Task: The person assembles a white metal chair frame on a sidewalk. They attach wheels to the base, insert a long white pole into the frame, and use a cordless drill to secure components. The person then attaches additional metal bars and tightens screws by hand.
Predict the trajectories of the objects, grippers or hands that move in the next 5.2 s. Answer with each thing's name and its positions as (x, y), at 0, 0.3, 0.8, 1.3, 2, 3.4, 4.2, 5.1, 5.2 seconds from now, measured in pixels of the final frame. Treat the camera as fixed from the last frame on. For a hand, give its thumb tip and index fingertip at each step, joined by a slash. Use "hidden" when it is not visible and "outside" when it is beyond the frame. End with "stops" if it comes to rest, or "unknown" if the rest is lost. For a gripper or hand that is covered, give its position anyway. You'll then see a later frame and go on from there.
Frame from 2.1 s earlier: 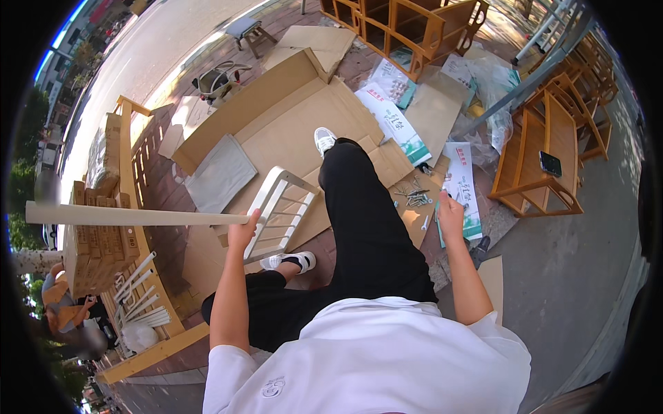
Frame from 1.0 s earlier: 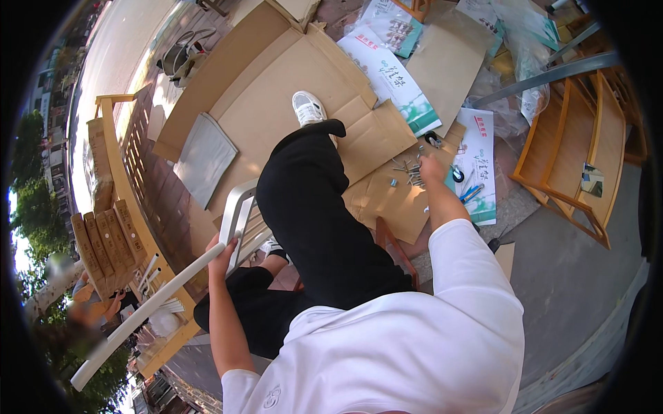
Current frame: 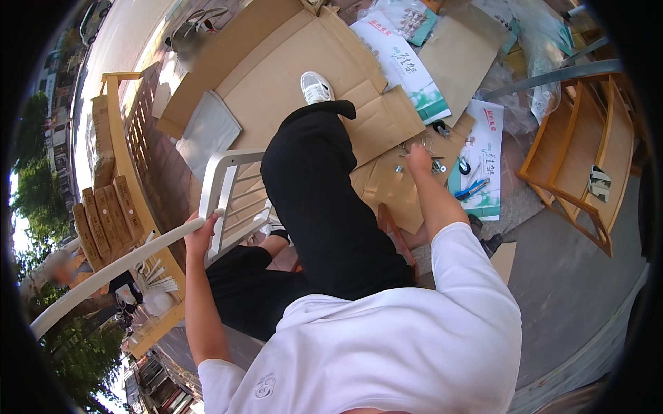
white slatted frame with long pole: (234, 202) (194, 224) (138, 288) (142, 292) (155, 307) (156, 295) stops
small metal screw: hidden hidden (236, 270) (166, 339) (176, 319) hidden hidden hidden hidden
left hand: (215, 216)/(214, 218) (154, 240)/(157, 239) (153, 369)/(152, 348) (181, 358)/(173, 336) (185, 341)/(178, 321) (192, 331)/(187, 315) stops
right hand: (411, 151)/(413, 151) (416, 147)/(420, 145) (242, 271)/(228, 260) (172, 334)/(162, 336) (179, 317)/(171, 318) (185, 302)/(181, 297) (186, 298)/(184, 292) stops

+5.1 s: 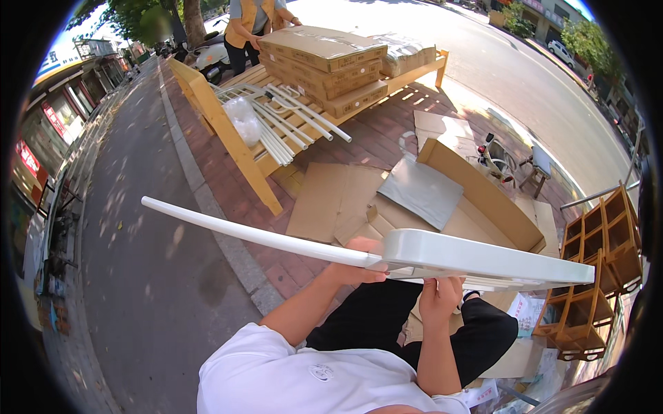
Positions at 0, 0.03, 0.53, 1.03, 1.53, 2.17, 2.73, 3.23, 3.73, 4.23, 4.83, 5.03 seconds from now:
white slatted frame with long pole: (477, 264) (477, 262) (472, 260) (481, 257) (474, 253) (446, 251) (461, 256) (445, 271) (453, 273) (457, 274) stops
black cordless drill: hidden hidden hidden outside outside outside (472, 393) (447, 334) stops
small metal screw: hidden hidden hidden hidden hidden hidden hidden (400, 254) (413, 259) (416, 260) stops
left hand: (383, 277)/(381, 265) (383, 277)/(381, 265) (378, 276)/(376, 267) (384, 273)/(391, 241) (400, 238)/(404, 219) (366, 200)/(374, 186) (379, 210)/(382, 205) (369, 222)/(373, 216) (383, 226)/(388, 221) (388, 229)/(392, 225) (345, 196)/(366, 190) (345, 187)/(362, 193)
right hand: (428, 274)/(428, 269) (429, 274)/(428, 269) (420, 267)/(423, 264) (427, 273)/(431, 276) outside outside (459, 408)/(463, 379) (450, 338)/(437, 318) (449, 340)/(436, 321) stops

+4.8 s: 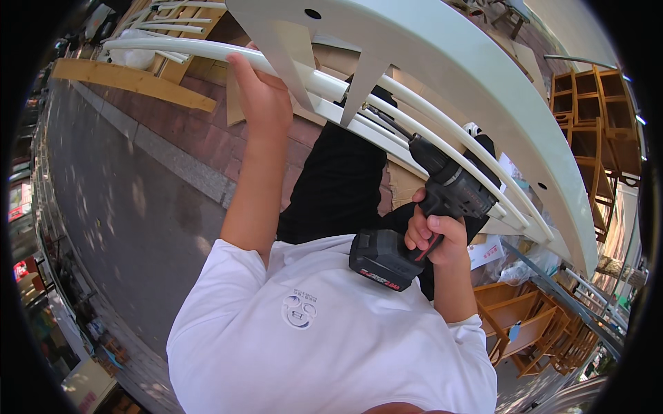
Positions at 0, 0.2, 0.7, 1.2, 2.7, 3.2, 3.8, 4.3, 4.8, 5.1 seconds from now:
white slatted frame with long pole: (435, 119) (437, 119) (437, 127) (436, 126) (410, 127) (412, 129) (419, 134) (424, 125) (407, 91) (381, 49)
black cordless drill: (431, 209) (431, 208) (429, 211) (430, 211) (416, 210) (411, 222) (418, 210) (408, 210) (480, 300) (449, 320)
left hand: (219, 59)/(257, 38) (218, 48)/(248, 43) (227, 42)/(254, 43) (232, 42)/(256, 45) (238, 48)/(256, 32) (244, 46)/(262, 30) (243, 39)/(263, 33) (235, 45)/(257, 51) (208, 46)/(231, 46) (207, 22)/(225, 11)
right hand: (434, 220)/(416, 194) (433, 218)/(415, 194) (430, 222)/(416, 201) (430, 221)/(415, 200) (408, 225)/(398, 194) (410, 232)/(398, 210) (410, 221)/(403, 182) (407, 222)/(399, 180) (465, 312)/(480, 279) (446, 315)/(455, 314)

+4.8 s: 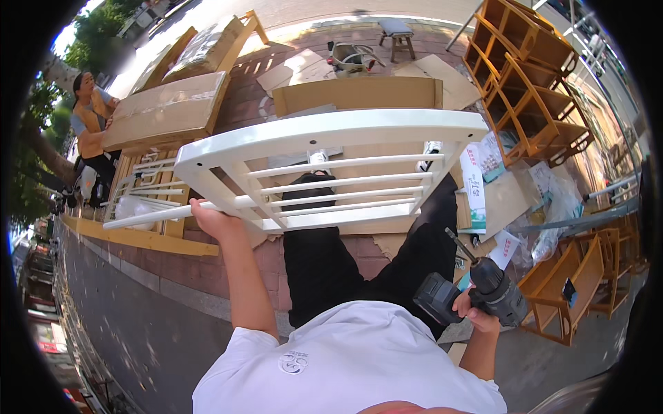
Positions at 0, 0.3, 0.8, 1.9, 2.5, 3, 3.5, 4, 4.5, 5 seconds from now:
white slatted frame with long pole: (331, 176) (308, 152) (269, 148) (342, 159) (384, 224) (378, 229) (392, 235) (399, 217) (400, 215) (368, 230)
black cordless drill: (477, 295) (497, 333) (457, 326) hidden hidden hidden (449, 328) stops
left hand: (191, 201)/(205, 197) (184, 183)/(193, 172) (179, 173)/(184, 165) (203, 192)/(218, 191) (281, 229)/(291, 223) (277, 228)/(288, 231) (373, 161)/(366, 149) (390, 159)/(377, 155) (404, 161)/(382, 160) (378, 168)/(356, 170)
right hand: (469, 313)/(468, 279) (486, 330)/(496, 324) (456, 318)/(454, 319) (429, 172)/(432, 162) (470, 230)/(473, 222) (454, 251)/(460, 233) (445, 262)/(446, 269) (466, 253)/(475, 251) (476, 250)/(477, 252) (493, 216)/(482, 218)

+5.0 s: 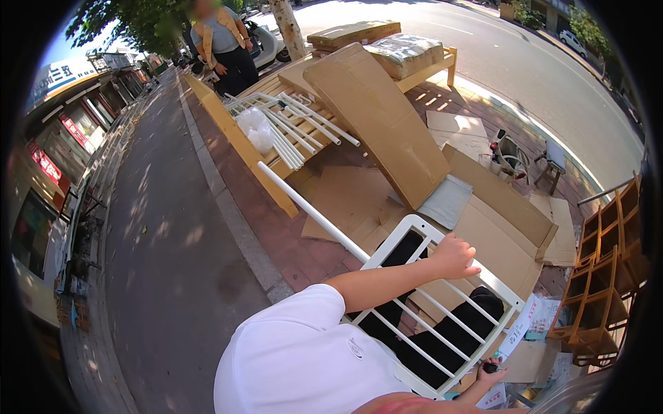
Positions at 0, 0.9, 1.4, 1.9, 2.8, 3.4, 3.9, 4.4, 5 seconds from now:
white slatted frame with long pole: (433, 308) (442, 316) (447, 318) (441, 322) (444, 318) stops
black caster wheel: (491, 365) (534, 332) (544, 338) (533, 333) (525, 343) (531, 336) stops
left hand: (476, 270)/(461, 259) (469, 260)/(465, 252) (476, 266)/(473, 256) (486, 279)/(476, 267) (493, 284)/(476, 272) stops
right hand: (510, 364)/(502, 359) (522, 325)/(528, 314) (519, 332)/(528, 322) (519, 333)/(528, 326) (531, 337)/(533, 329) (531, 333)/(535, 326) (529, 332)/(534, 324) (532, 329)/(531, 325) (526, 335)/(530, 329)

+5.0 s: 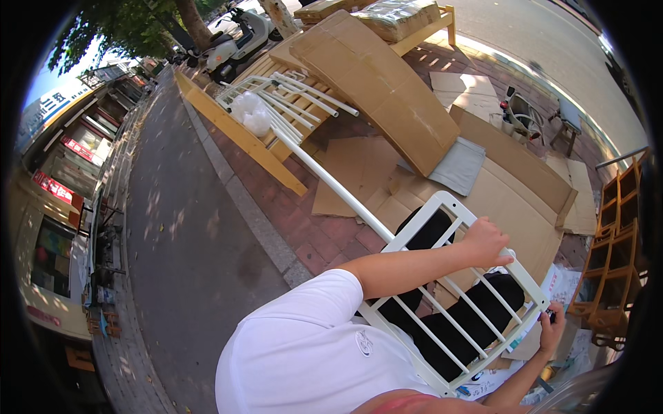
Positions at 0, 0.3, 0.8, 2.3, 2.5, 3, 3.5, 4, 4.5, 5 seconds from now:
left hand: (507, 262)/(493, 247) (507, 261)/(494, 246) (506, 258)/(492, 244) (499, 254)/(487, 241) (506, 258)/(494, 245) (504, 256)/(487, 244) (500, 252)/(487, 239) (499, 249)/(489, 234) (501, 251)/(489, 237) (504, 256)/(490, 241)

